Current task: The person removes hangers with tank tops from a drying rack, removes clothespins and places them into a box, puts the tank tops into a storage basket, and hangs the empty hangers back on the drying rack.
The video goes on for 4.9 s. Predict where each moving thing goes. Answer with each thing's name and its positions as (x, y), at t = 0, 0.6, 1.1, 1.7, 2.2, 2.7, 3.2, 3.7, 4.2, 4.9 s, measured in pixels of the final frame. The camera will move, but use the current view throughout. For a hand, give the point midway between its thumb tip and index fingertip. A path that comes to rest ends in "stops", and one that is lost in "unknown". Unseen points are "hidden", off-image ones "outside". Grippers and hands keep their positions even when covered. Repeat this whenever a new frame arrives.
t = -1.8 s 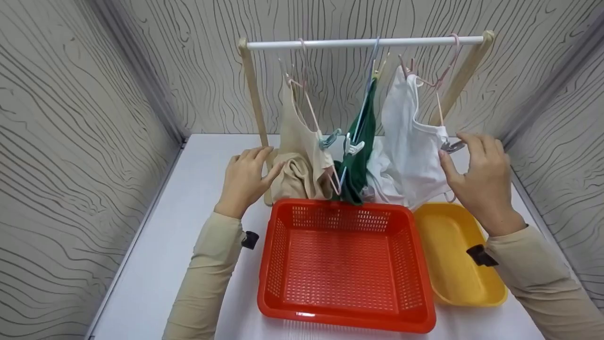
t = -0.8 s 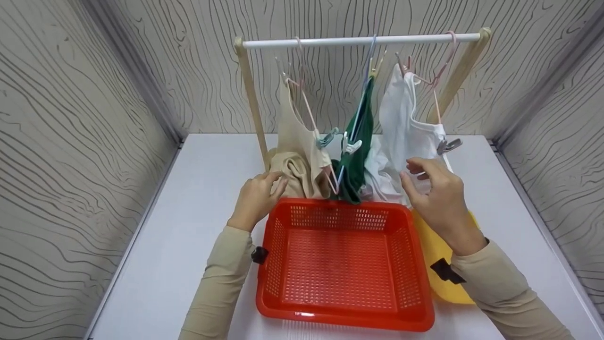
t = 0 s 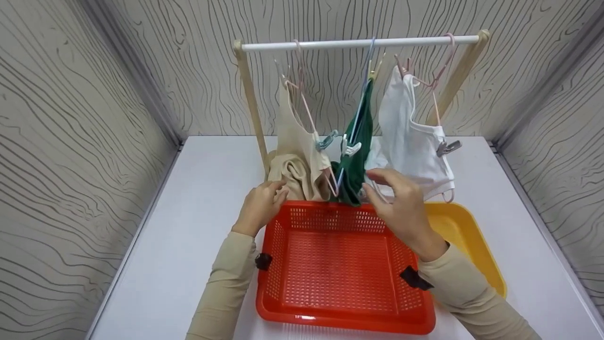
pink wire hanger: (304, 98) (304, 98) (304, 98) (304, 98) (305, 97) (305, 97) (301, 96) (307, 92) (310, 88) (315, 86)
teal clothespin: (327, 141) (327, 141) (327, 141) (327, 141) (332, 139) (336, 138) (339, 137) (344, 136) (349, 136) (354, 137)
beige-gray clothespin: (282, 73) (282, 73) (282, 73) (282, 73) (279, 74) (275, 76) (268, 81) (270, 76) (272, 70) (275, 66)
left hand: (294, 195) (295, 200) (294, 201) (293, 201) (289, 200) (285, 198) (284, 198) (283, 198) (277, 201) (283, 201)
right hand: (372, 188) (337, 187) (328, 178) (337, 171) (335, 169) (340, 165) (342, 166) (347, 165) (351, 166) (355, 166)

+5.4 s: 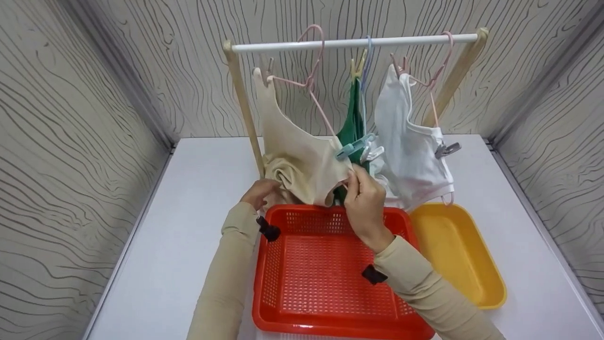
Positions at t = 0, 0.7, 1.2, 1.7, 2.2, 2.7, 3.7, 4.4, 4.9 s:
beige tank top: (298, 159) (298, 162) (301, 160) (305, 158) (310, 155) (318, 166) (330, 181) (335, 194) (337, 209)
pink wire hanger: (310, 91) (309, 94) (313, 94) (317, 93) (329, 92) (337, 92) (351, 106) (359, 121) (358, 141)
teal clothespin: (353, 148) (356, 153) (359, 154) (366, 155) (378, 155) (391, 157) (412, 169) (426, 172) (427, 182)
beige-gray clothespin: (264, 71) (262, 72) (266, 73) (272, 71) (279, 67) (282, 71) (282, 89) (280, 112) (278, 137)
left hand: (289, 193) (286, 195) (289, 186) (298, 179) (303, 171) (313, 176) (328, 202) (339, 226) (343, 247)
right hand: (353, 177) (358, 183) (361, 184) (368, 185) (379, 185) (391, 187) (415, 200) (429, 201) (433, 210)

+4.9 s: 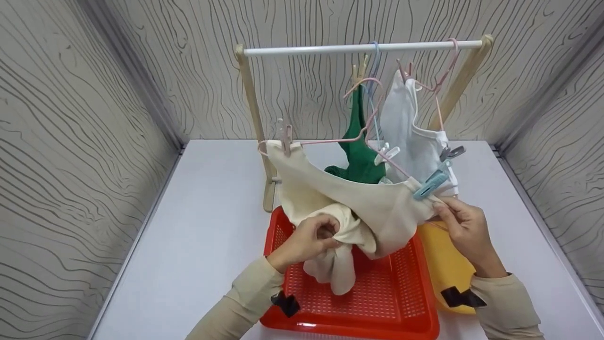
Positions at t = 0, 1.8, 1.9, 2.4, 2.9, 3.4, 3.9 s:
beige tank top: (342, 210) (339, 249) stops
pink wire hanger: (363, 143) (353, 179) stops
teal clothespin: (431, 184) (425, 202) stops
beige-gray clothespin: (286, 138) (275, 189) stops
left hand: (347, 247) (350, 292) (349, 294) (343, 281) (335, 263) (312, 240) (290, 225)
right hand: (437, 213) (437, 230) stops

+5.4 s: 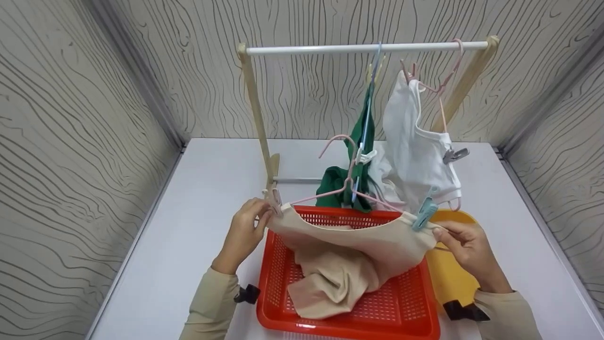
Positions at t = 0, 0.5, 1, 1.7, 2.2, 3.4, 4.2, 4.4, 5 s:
pink wire hanger: (349, 191) (350, 196) (354, 201) (356, 207) (358, 208) (357, 208) (357, 203) (357, 202) (358, 197)
teal clothespin: (426, 212) (427, 218) (430, 219) (431, 224) (432, 227) (439, 237) (455, 237) (456, 236) (454, 249)
beige-gray clothespin: (274, 201) (274, 205) (277, 207) (279, 213) (280, 213) (280, 214) (280, 211) (280, 210) (281, 205)
right hand: (437, 238) (438, 242) (439, 240) (444, 236) (439, 234) (443, 249) (460, 250) (463, 251) (458, 262)

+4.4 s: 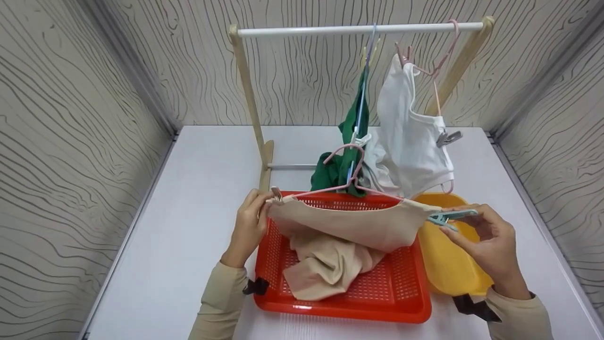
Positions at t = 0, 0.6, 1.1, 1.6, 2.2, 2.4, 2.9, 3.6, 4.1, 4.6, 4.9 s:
teal clothespin: (448, 217) (445, 230) (439, 234) (440, 240) (432, 257) (430, 265) (431, 268) (434, 275) stops
right hand: (454, 232) (450, 242) (442, 248) (439, 253) (431, 271) (431, 276) (433, 276) (438, 254) (435, 247) (414, 239) (398, 238)

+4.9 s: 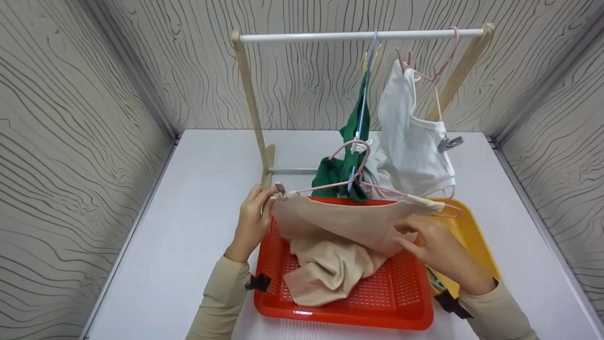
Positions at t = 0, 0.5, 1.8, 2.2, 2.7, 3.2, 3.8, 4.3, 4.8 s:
beige tank top: (340, 240) (340, 240) (332, 247) (330, 252) (327, 253) stops
beige-gray clothespin: (281, 191) (282, 191) (283, 191) (284, 192) (284, 195) (283, 201) (284, 202) (286, 202) (287, 210)
right hand: (400, 243) (383, 239) (318, 218) (299, 211) (289, 205) (287, 206) (288, 209) (291, 207) (294, 216)

